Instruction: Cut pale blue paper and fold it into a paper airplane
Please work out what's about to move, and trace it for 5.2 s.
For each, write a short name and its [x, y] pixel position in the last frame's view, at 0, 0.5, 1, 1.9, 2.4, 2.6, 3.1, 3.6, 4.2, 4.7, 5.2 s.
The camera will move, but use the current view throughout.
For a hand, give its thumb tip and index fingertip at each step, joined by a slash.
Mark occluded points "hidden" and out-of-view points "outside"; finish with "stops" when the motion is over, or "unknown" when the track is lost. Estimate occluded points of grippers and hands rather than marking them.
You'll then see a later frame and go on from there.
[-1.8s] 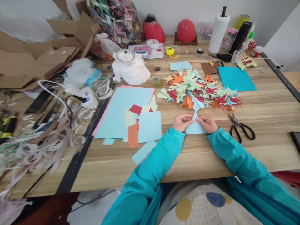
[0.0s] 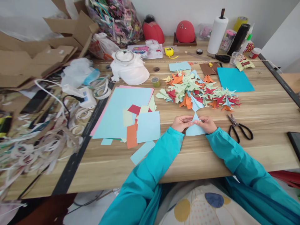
pale blue folded paper: [195, 128] [194, 129] [194, 130] [194, 127] [194, 128] [195, 127] [195, 127] [193, 117] [196, 117] [197, 120] [197, 120]
left hand: [195, 124]/[194, 118] [196, 126]/[194, 119] [195, 121]/[193, 122] [195, 123]/[193, 119] [196, 125]/[194, 121] [194, 124]/[193, 119] [194, 124]/[193, 119] [189, 116]/[186, 114] [191, 119]/[189, 117] [193, 121]/[191, 117] [196, 126]/[195, 117]
right hand: [194, 122]/[198, 126] [193, 123]/[199, 127] [193, 124]/[200, 128] [195, 120]/[200, 125] [194, 123]/[199, 127] [195, 120]/[198, 125] [196, 119]/[201, 125] [195, 122]/[194, 118] [196, 120]/[194, 115] [195, 121]/[194, 119] [196, 121]/[196, 118]

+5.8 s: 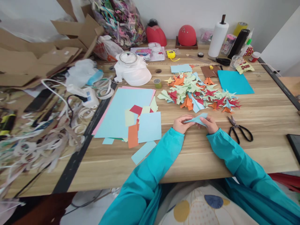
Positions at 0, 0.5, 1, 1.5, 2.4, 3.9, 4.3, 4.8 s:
left hand: [196, 123]/[194, 119] [194, 122]/[191, 121] [195, 122]/[192, 122] [196, 123]/[192, 122] [198, 124]/[191, 125] [196, 123]/[192, 122] [195, 123]/[191, 124] [194, 121]/[192, 120]

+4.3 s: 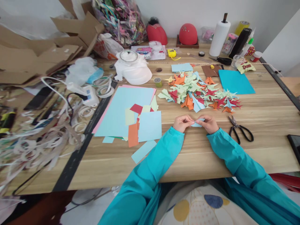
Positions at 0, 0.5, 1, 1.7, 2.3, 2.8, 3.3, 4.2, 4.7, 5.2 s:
pale blue folded paper: [197, 123] [197, 120] [198, 122] [199, 118] [198, 118] [198, 118] [197, 116] [198, 114] [199, 114] [202, 114]
left hand: [196, 123]/[191, 124] [195, 121]/[193, 120] [196, 124]/[194, 122] [191, 116]/[193, 117] [196, 120]/[193, 118] [197, 122]/[194, 119] [195, 120]/[192, 117] [189, 114]/[190, 113] [189, 115]/[189, 112] [191, 116]/[192, 112]
right hand: [196, 122]/[197, 121] [198, 120]/[199, 118] [197, 124]/[197, 124] [197, 120]/[199, 121] [195, 123]/[195, 120] [196, 122]/[197, 123] [198, 119]/[198, 120] [201, 115]/[203, 122] [202, 115]/[202, 119] [199, 119]/[201, 112]

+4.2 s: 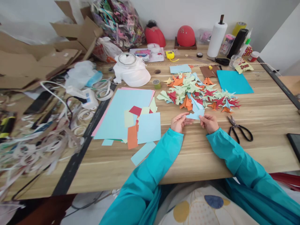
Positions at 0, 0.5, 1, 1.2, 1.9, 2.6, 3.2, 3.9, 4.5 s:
pale blue folded paper: [196, 114] [198, 115] [200, 115] [201, 117] [201, 118] [198, 121] [199, 120] [199, 120] [199, 123]
left hand: [188, 115]/[189, 114] [188, 115]/[188, 113] [190, 117]/[190, 112] [191, 118]/[191, 114] [192, 119]/[190, 114] [197, 123]/[195, 119] [195, 123]/[195, 122] stops
right hand: [199, 116]/[202, 122] [201, 116]/[201, 120] [198, 119]/[200, 112] [197, 120]/[198, 116] [199, 118]/[199, 117] [196, 123]/[196, 121] [196, 123]/[195, 122] [195, 123]/[195, 124] [197, 120]/[196, 123]

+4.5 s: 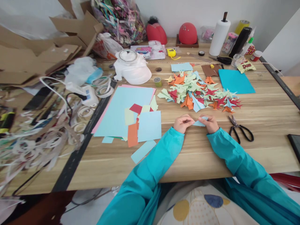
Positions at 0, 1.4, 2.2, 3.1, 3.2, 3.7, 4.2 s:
pale blue folded paper: [200, 122] [199, 120] [198, 119] [197, 121] [198, 121] [199, 116] [199, 113]
left hand: [196, 122]/[194, 122] [195, 119]/[193, 119] [193, 117]/[194, 118] [197, 122]/[196, 122] [197, 122]/[196, 122] [194, 119]/[194, 114] [196, 121]/[192, 119]
right hand: [198, 119]/[197, 122] [198, 119]/[198, 119] [199, 117]/[199, 117] [199, 118]/[199, 121] [201, 116]/[199, 120] [199, 118]/[198, 114] [198, 119]/[204, 103]

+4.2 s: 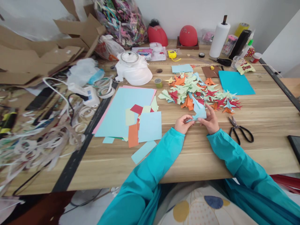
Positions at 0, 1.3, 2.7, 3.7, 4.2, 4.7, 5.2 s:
pale blue folded paper: [199, 114] [200, 119] stops
right hand: [198, 120]/[204, 104] [197, 122]/[198, 122] stops

